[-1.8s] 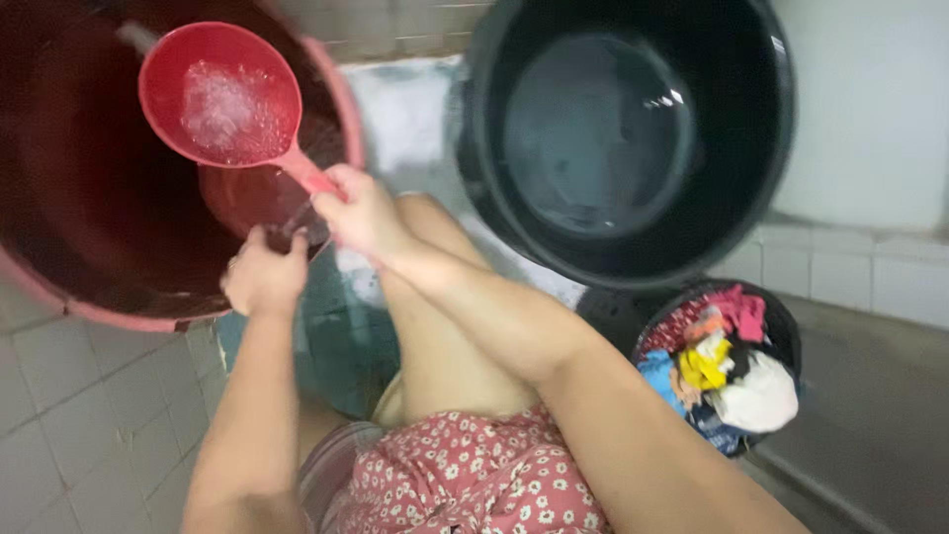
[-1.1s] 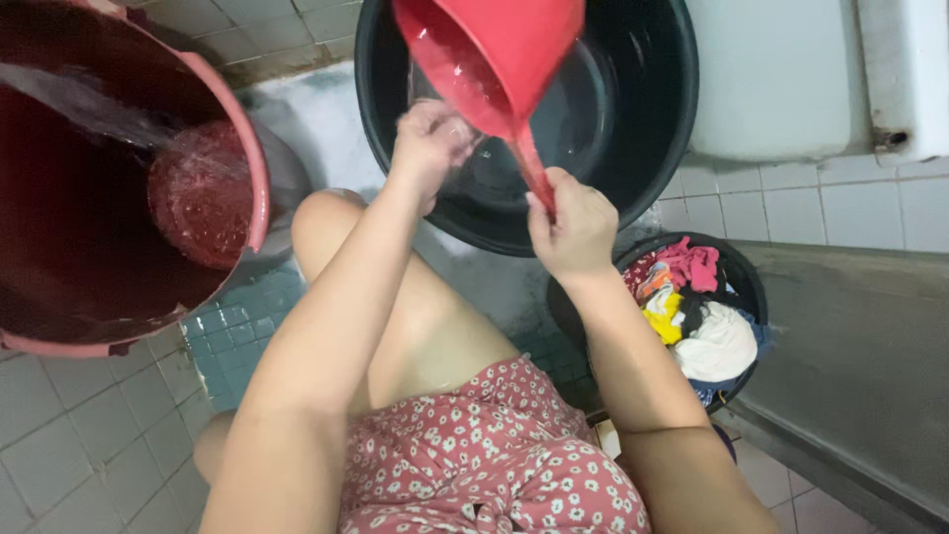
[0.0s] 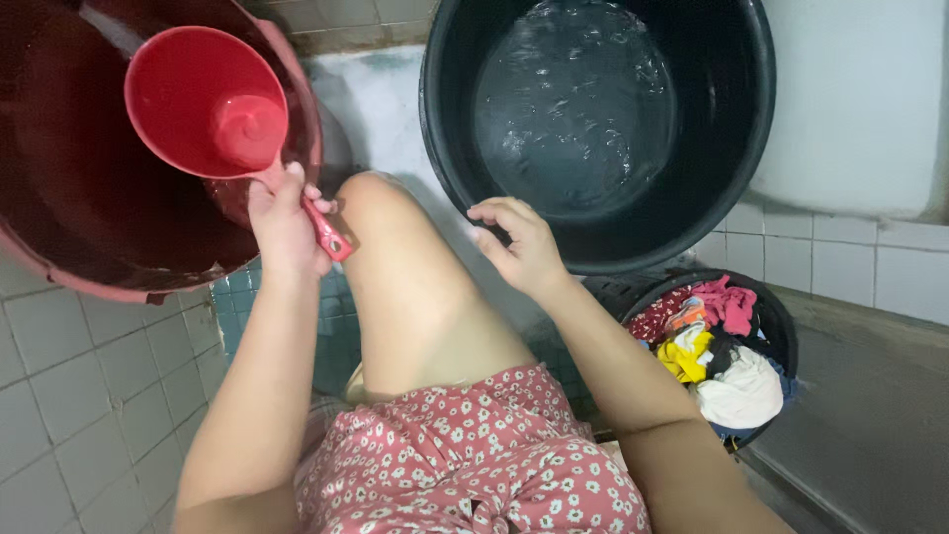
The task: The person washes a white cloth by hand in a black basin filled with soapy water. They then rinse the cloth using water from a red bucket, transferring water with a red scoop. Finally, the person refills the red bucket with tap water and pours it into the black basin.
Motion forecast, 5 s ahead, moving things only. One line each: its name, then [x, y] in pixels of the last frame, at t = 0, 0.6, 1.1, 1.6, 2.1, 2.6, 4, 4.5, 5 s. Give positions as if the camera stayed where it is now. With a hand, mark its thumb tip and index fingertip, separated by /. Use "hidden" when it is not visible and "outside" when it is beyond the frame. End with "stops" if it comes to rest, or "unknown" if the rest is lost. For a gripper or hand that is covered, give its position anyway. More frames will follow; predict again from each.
red plastic scoop: [211, 107] [272, 154] stops
black plastic basin: [593, 107] [593, 107] [592, 67] [587, 50] [580, 55] [582, 52] [579, 57] [578, 72] [577, 99]
left hand: [298, 166]/[288, 163] [324, 157]/[275, 145] [451, 144]/[412, 81] [451, 142]/[417, 82] [444, 143]/[413, 90] [448, 143]/[416, 100] [446, 142]/[415, 104] [444, 135]/[415, 93] [436, 124]/[431, 105]
right hand: [473, 234]/[473, 215] [496, 218]/[496, 198] [567, 164]/[571, 124] [528, 98]/[534, 63] [508, 210]/[493, 183] [587, 81]/[611, 54] [468, 111]/[457, 66] [534, 208]/[529, 149] [698, 163]/[726, 154]

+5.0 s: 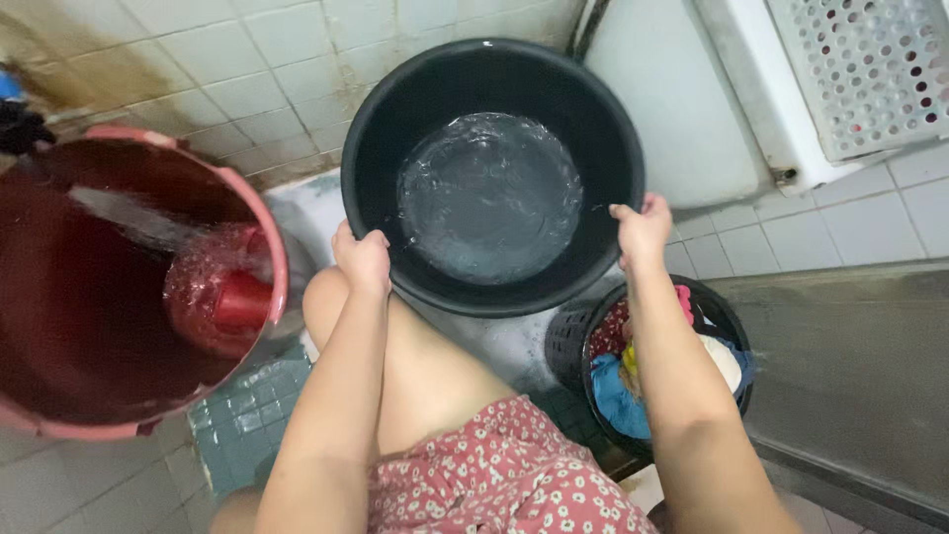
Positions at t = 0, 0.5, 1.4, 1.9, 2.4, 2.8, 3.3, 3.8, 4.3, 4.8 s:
black plastic basin: [492, 181] [463, 129] [481, 139] [492, 156] [491, 165] stops
left hand: [378, 231]/[371, 217] [382, 223]/[363, 203] [355, 226]/[323, 196] [381, 226]/[344, 179] [442, 258]/[418, 265] [481, 311]/[456, 323] [517, 359]/[532, 302] [453, 389]/[439, 346] [394, 417]/[375, 389] [381, 494]/[377, 440]
right hand: [613, 204]/[633, 190] [601, 228]/[651, 196] [616, 245]/[653, 232] [594, 223]/[621, 214] [517, 301]/[540, 305] [537, 344]/[554, 350] [529, 374]/[558, 314] [519, 387]/[506, 341] [457, 359]/[481, 352] [468, 452]/[436, 420]

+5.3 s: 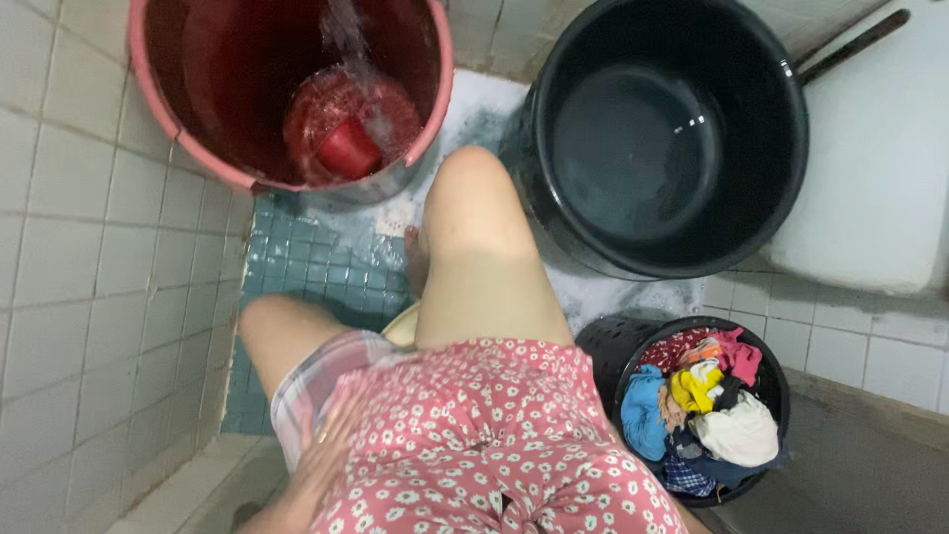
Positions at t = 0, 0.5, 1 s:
left hand: [346, 432]/[358, 382] [424, 350]/[430, 315] [400, 301]/[380, 244]
right hand: [572, 362]/[568, 329] [505, 352]/[480, 318] [430, 275]/[410, 244]

